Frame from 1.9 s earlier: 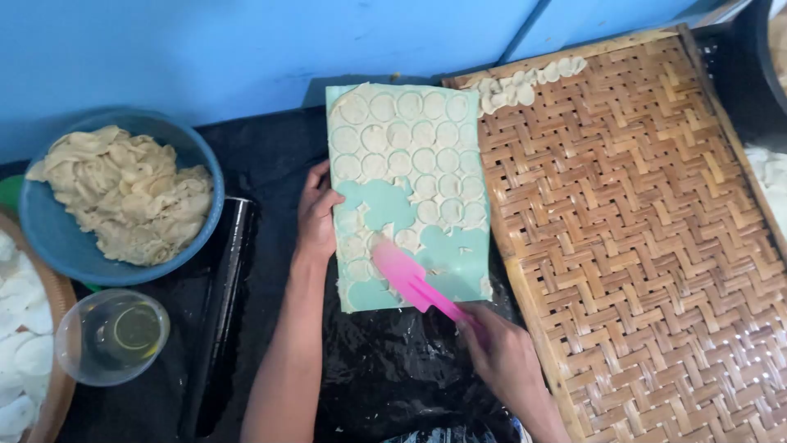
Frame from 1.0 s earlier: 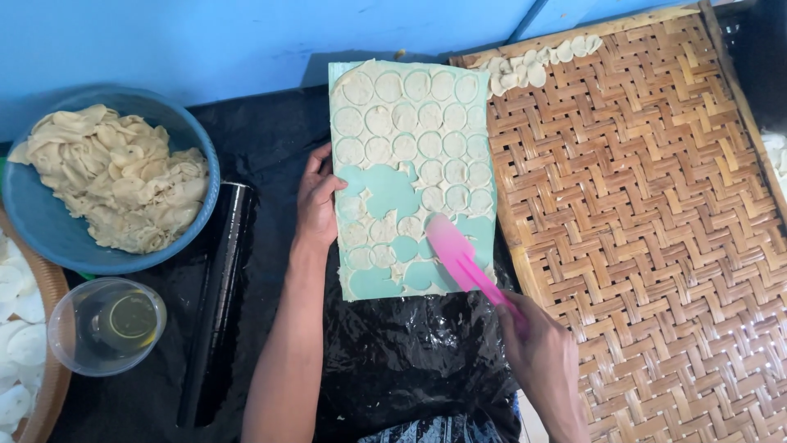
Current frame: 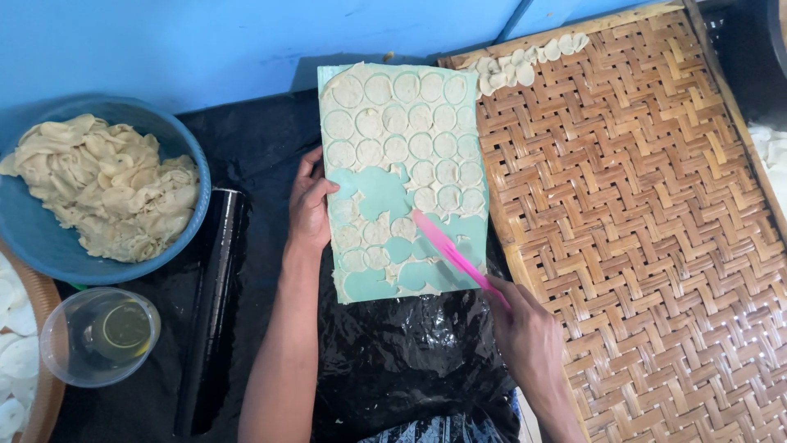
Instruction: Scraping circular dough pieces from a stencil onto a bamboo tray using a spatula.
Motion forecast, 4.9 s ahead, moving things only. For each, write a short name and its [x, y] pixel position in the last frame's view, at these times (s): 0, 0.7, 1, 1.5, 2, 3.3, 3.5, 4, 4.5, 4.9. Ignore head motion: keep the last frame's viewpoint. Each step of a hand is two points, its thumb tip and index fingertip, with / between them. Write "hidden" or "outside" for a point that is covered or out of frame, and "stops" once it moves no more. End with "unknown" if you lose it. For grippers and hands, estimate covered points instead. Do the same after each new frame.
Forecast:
pink spatula: [453, 253] [455, 253] [459, 268] [477, 265] [450, 263] [394, 184] [390, 176] [439, 252] [450, 264] [432, 261]
right hand: [485, 294]/[488, 279] [489, 297]/[494, 283] [498, 311]/[503, 295] [506, 308]/[511, 297] [488, 299]/[493, 292] [402, 247]/[432, 235] [393, 238]/[427, 227] [480, 291]/[478, 296] [487, 300]/[491, 309] [468, 294]/[465, 307]

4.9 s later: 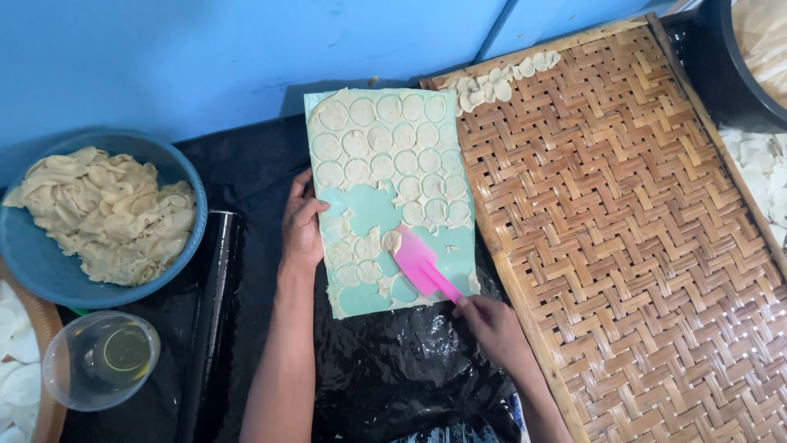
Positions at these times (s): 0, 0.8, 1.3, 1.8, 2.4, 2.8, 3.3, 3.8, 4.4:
pink spatula: [425, 271] [529, 139] [535, 111] [541, 118] [427, 257] [416, 259] [430, 258] [464, 281] [420, 259]
round dough piece: [391, 241] [518, 97] [521, 75] [514, 81] hidden hidden hidden hidden hidden
right hand: [462, 300]/[460, 313] [542, 180]/[534, 186] [548, 149]/[548, 150] [555, 170]/[558, 163] [468, 295]/[468, 280] [459, 294]/[457, 279] [468, 299]/[471, 284] [509, 315]/[509, 308] [463, 289]/[464, 279]

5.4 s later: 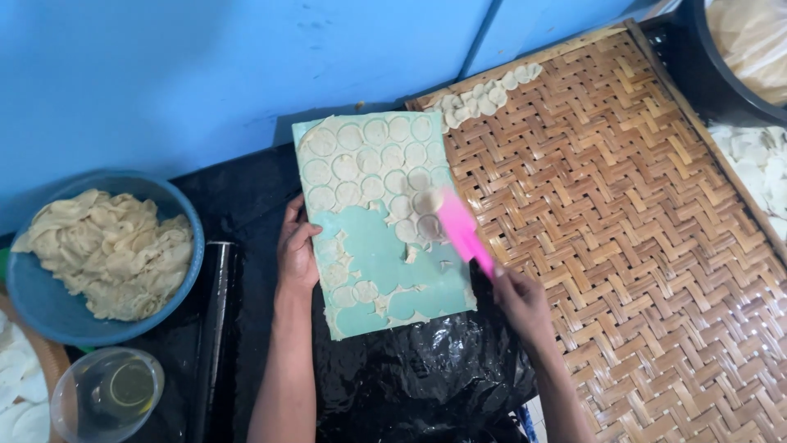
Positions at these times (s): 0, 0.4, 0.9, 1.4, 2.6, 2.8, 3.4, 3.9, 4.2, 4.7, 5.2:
pink spatula: [465, 234] [529, 147] [531, 122] [558, 116] [402, 297] [401, 298] [480, 227] [537, 129] [536, 122] [554, 115] [492, 235]
round dough piece: [429, 201] [513, 109] [517, 91] [517, 91] hidden hidden hidden hidden hidden hidden hidden
round dough piece: [365, 292] [365, 292] [365, 292] [365, 292] [365, 292] [359, 293] [450, 193] [526, 95] [517, 95] [517, 95] hidden
right hand: [499, 273]/[493, 293] [543, 186]/[539, 189] [543, 157]/[545, 158] [567, 165]/[574, 149] [454, 316]/[448, 300] [456, 316]/[450, 303] [508, 272]/[502, 259] [545, 168]/[542, 161] [545, 158]/[548, 151] [567, 163]/[574, 140] [514, 292]/[519, 267]

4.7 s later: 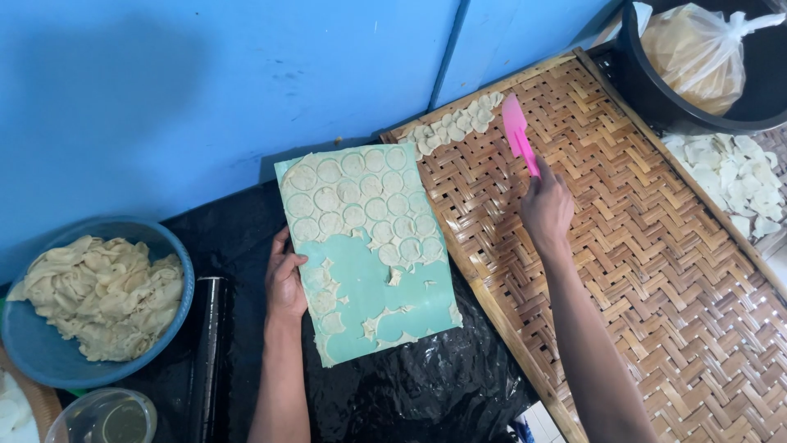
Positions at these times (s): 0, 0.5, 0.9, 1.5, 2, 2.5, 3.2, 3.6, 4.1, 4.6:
pink spatula: [519, 134] [472, 249] [397, 318] [393, 322] [419, 303] [539, 168] [521, 141] [464, 197] [373, 316] [367, 303]
mint green stencil sheet: [368, 252] [365, 257] [337, 224] [349, 227] [355, 226] [354, 231] [340, 241] stops
round dough piece: [333, 322] [333, 322] [333, 322] [352, 310] [375, 281] [526, 135] [494, 117] hidden hidden hidden
left hand: [302, 258]/[295, 225] [317, 264]/[307, 226] [303, 256]/[300, 233] [311, 253]/[310, 234] [314, 254]/[312, 231] [310, 257]/[311, 233] [299, 269]/[296, 242] [300, 266]/[298, 239] [292, 264]/[287, 238] [292, 266]/[289, 237]
right hand: [537, 177]/[540, 156] [499, 303]/[501, 279] [450, 350]/[442, 327] [443, 345]/[439, 329] [465, 335]/[453, 321] [552, 211]/[549, 202] [539, 174]/[540, 160] [507, 233]/[504, 218] [427, 339]/[416, 318] [420, 331]/[408, 308]

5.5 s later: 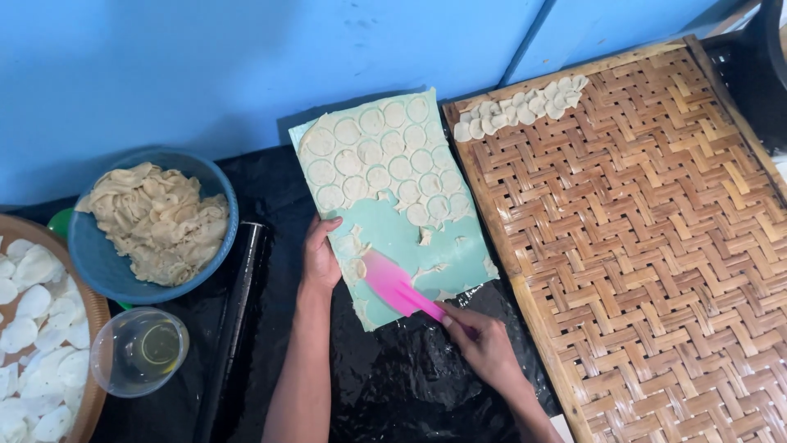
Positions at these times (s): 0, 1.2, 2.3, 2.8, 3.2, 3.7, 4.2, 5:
pink spatula: [398, 288] [455, 286] [491, 289] [514, 220] [499, 165] [511, 166] [451, 241] [405, 273]
round dough piece: [360, 267] [420, 255] [458, 258] [489, 181] [479, 132] stops
right hand: [446, 320]/[443, 301] [504, 331]/[489, 315] [535, 335]/[537, 318] [541, 272]/[539, 255] [524, 210]/[519, 199] [537, 211]/[540, 190] [491, 289]/[492, 265] [453, 316]/[448, 288]

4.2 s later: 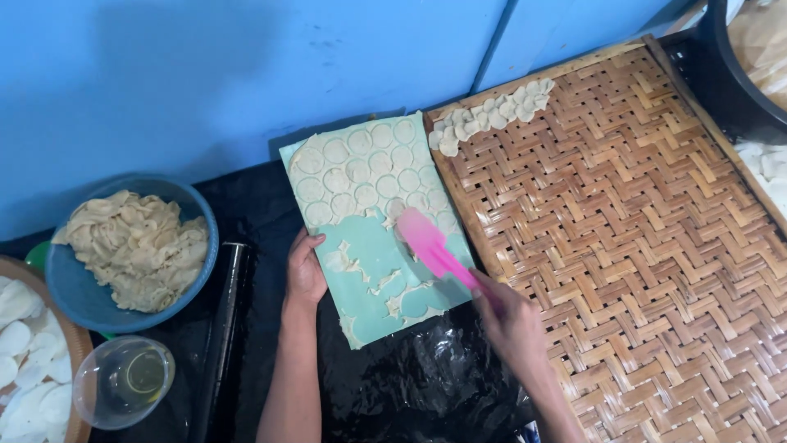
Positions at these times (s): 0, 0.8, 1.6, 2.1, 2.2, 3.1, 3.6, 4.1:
pink spatula: [434, 250] [391, 285] [375, 265] [385, 288] [387, 286] [406, 270] [401, 288] [374, 280]
right hand: [476, 294]/[475, 270] [440, 323]/[434, 296] [424, 302]/[416, 278] [437, 328]/[428, 301] [437, 324]/[428, 299] [449, 316]/[445, 289] [450, 327]/[447, 305] [421, 313]/[418, 298]

